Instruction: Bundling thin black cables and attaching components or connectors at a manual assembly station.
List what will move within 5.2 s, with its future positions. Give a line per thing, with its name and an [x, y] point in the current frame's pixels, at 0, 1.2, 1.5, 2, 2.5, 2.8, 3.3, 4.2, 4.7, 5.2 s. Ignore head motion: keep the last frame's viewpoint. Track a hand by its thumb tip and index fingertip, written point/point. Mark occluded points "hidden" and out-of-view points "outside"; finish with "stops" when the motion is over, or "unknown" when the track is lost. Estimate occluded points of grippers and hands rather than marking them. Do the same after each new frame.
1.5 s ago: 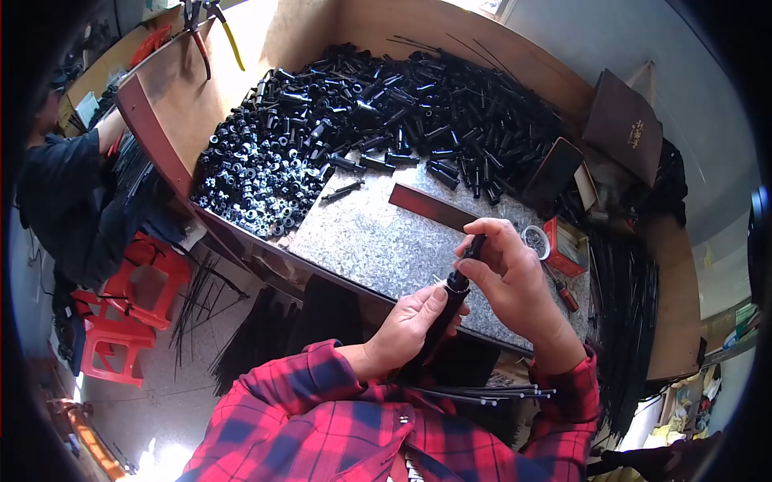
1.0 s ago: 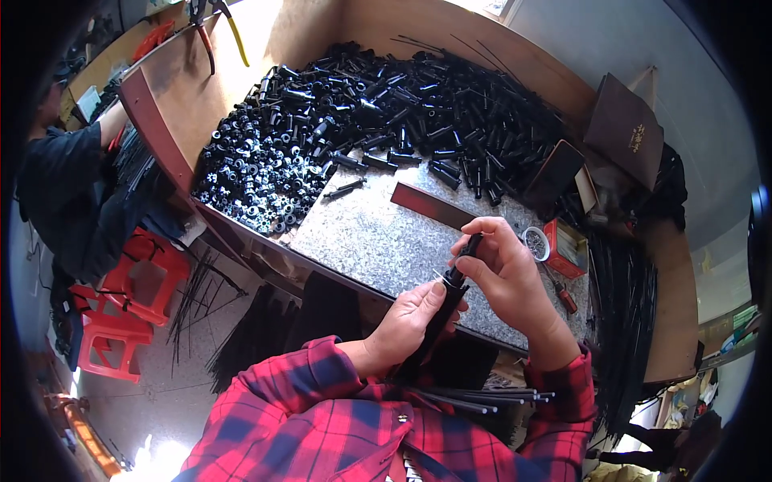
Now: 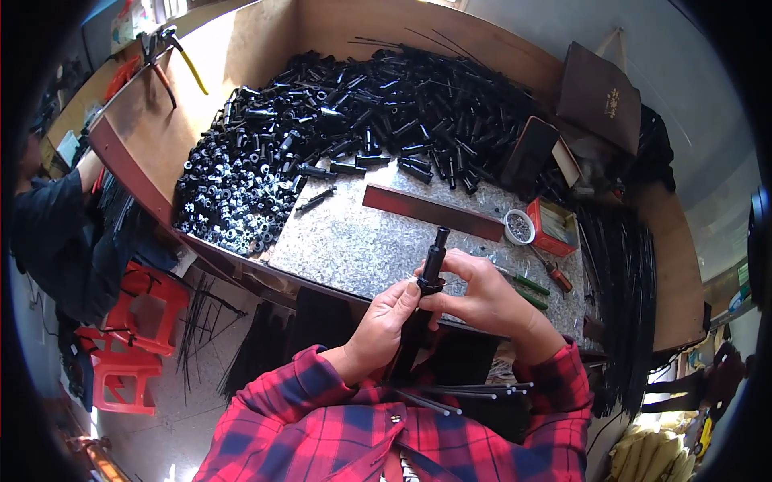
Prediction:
bundle of black umbrella ribs with plastic runner: [415, 325] [394, 322] [395, 323] [392, 327] [392, 325] [376, 312] [335, 302] [333, 308] [310, 273] [301, 273]
left hand: [415, 285]/[441, 285] [380, 278]/[407, 268] [381, 280]/[409, 268] [377, 282]/[401, 264] [378, 275]/[405, 257] [339, 258]/[365, 239] [336, 271]/[328, 256] [324, 282]/[331, 259] [330, 265]/[308, 235] [326, 269]/[310, 251]
right hand: [427, 302]/[425, 272] [405, 298]/[396, 303] [405, 295]/[388, 296] [401, 298]/[389, 306] [394, 295]/[397, 307] [377, 281]/[380, 285] [338, 287]/[353, 291] [337, 289]/[348, 298] [322, 276]/[330, 283] [322, 284]/[327, 287]

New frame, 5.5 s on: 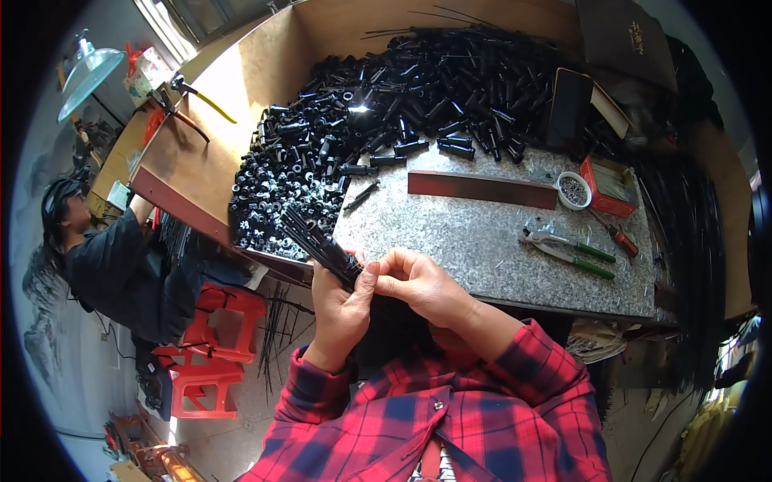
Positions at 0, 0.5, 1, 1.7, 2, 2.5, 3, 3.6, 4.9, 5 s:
bundle of black umbrella ribs with plastic runner: [350, 275] [349, 282] [344, 273] [365, 260] [366, 280] [390, 298] [396, 293] [399, 289] [408, 280] [416, 288]
green-handled pincers: [566, 251] [566, 251] [566, 251] [549, 244] [566, 257] [501, 278] [482, 295] [469, 322] [478, 312] [481, 327]
left hand: [374, 265]/[355, 255] [371, 270]/[361, 266] [380, 268]/[370, 262] [399, 263]/[407, 277] [397, 277]/[406, 280] [420, 341]/[409, 274] [430, 330]/[415, 269] [435, 331]/[428, 288] [436, 326]/[439, 270] [440, 332]/[444, 275]
right hand: [373, 280]/[376, 277] [372, 288]/[362, 291] [466, 288]/[467, 270] [564, 268]/[575, 260] [563, 277]/[572, 279] [525, 291]/[544, 273] [510, 301]/[528, 292] [484, 359]/[487, 321] [502, 335]/[504, 286] [504, 351]/[488, 326]

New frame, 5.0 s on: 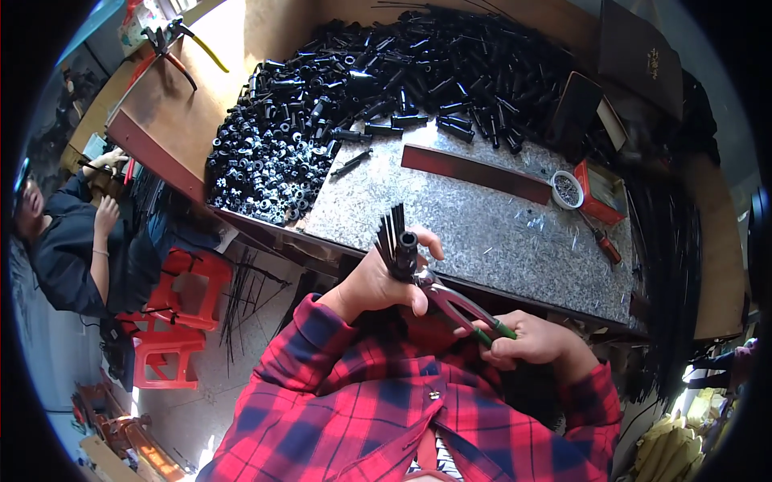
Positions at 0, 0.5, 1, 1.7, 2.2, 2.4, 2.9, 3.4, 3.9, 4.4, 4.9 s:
bundle of black umbrella ribs with plastic runner: [403, 265] [399, 259] [387, 256] [406, 274] [350, 247] [357, 253] [374, 259] [383, 255] [383, 278] [389, 291] [400, 292]
green-handled pincers: [464, 312] [470, 298] [468, 292] [473, 304] [492, 277] [533, 286] [480, 267] [482, 274] [468, 313] [465, 332] [470, 336]
left hand: [427, 314]/[431, 255] [437, 308]/[419, 237] [415, 304]/[409, 238] [438, 325]/[415, 265] [350, 272]/[382, 250] [359, 280]/[380, 260] [413, 298]/[389, 263] [424, 288]/[403, 255] [403, 318]/[403, 263] [422, 337]/[429, 283] [425, 340]/[439, 291]
right hand: [487, 340]/[471, 312] [481, 329]/[481, 302] [488, 326]/[490, 284] [513, 328]/[509, 278] [497, 331]/[524, 290] [505, 337]/[536, 318] [515, 272]/[536, 265] [517, 280]/[534, 289] [490, 339]/[511, 317] [489, 389]/[483, 346] [492, 376]/[494, 364]

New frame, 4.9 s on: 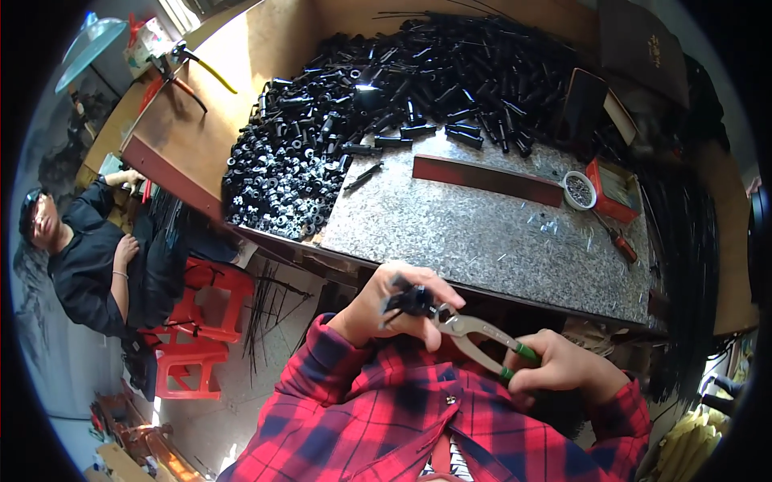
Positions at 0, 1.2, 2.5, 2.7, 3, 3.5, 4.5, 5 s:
bundle of black umbrella ribs with plastic runner: [414, 302] [417, 285] [399, 291] [398, 292] [405, 290] [427, 287] [422, 285] [413, 283]
green-handled pincers: [485, 343] [480, 313] [565, 177] [557, 178] [558, 176] [573, 185] [460, 269] [476, 292]
left hand: [438, 349]/[452, 300] [440, 329]/[447, 287] [432, 329]/[433, 260] [434, 331]/[430, 262] [443, 320]/[435, 264] [463, 318]/[457, 250] [458, 318]/[441, 244] [450, 316]/[434, 239]
right hand: [507, 383]/[509, 370] [510, 338]/[488, 303] [583, 190]/[586, 181] [580, 192]/[578, 182] [582, 195]/[583, 188] [537, 202]/[536, 208] [456, 269]/[456, 254] [431, 295]/[435, 279]

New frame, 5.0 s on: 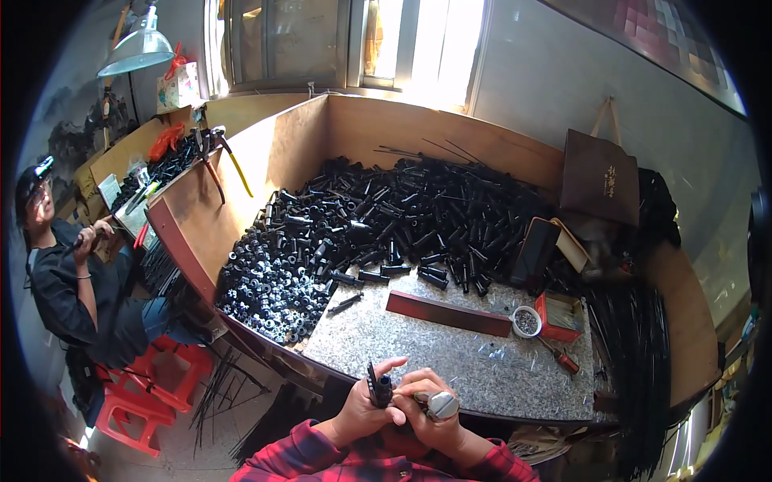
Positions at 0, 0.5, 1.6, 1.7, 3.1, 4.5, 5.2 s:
bundle of black umbrella ribs with plastic runner: [381, 394] [382, 399] [373, 399] [373, 399] [365, 398] [340, 385] [353, 393]
green-handled pincers: [432, 404] [436, 405] [439, 403] [439, 403] [426, 410] [403, 403] [414, 409]
left hand: [409, 421]/[400, 361] [411, 426]/[401, 366] [399, 431]/[395, 361] [399, 431]/[395, 361] [393, 430]/[386, 361] [370, 413]/[380, 382] [393, 422]/[388, 388]
right hand: [395, 404]/[400, 392] [396, 403]/[400, 400] [391, 403]/[394, 399] [391, 403]/[394, 399] [378, 406]/[385, 399] [434, 410]/[414, 380] [450, 419]/[425, 385]

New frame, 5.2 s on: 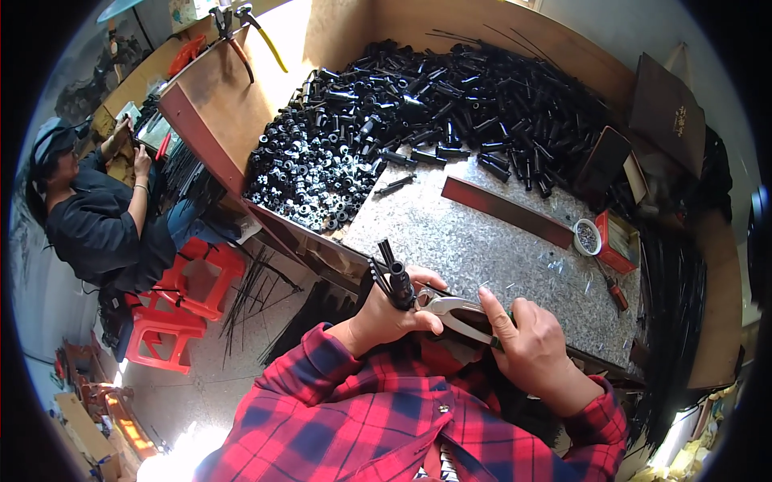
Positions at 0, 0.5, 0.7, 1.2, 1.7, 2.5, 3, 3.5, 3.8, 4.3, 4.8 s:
bundle of black umbrella ribs with plastic runner: [399, 293] [391, 291] [396, 302] [375, 277] [415, 300] [466, 325] [483, 345] [488, 317] [494, 310] stops
green-handled pincers: [467, 318] [476, 325] [469, 330] [490, 310] [551, 291] stops
left hand: [443, 331]/[439, 288] [420, 335]/[436, 279] [439, 342]/[441, 307] [362, 285]/[418, 260] [292, 214]/[354, 213] [493, 268]/[485, 196] [519, 274]/[523, 264] [531, 258]/[531, 248] [508, 231]/[516, 193] [362, 172]/[364, 163] [444, 191]/[452, 160]
right hand: [504, 334]/[485, 290] [505, 337]/[499, 291] [504, 350]/[491, 308] [504, 336]/[501, 288] [447, 385]/[441, 345] [438, 352]/[445, 345] [505, 303]/[501, 290] [513, 274]/[525, 282] [517, 268]/[530, 270] [530, 262]/[540, 263] [514, 274]/[519, 272]

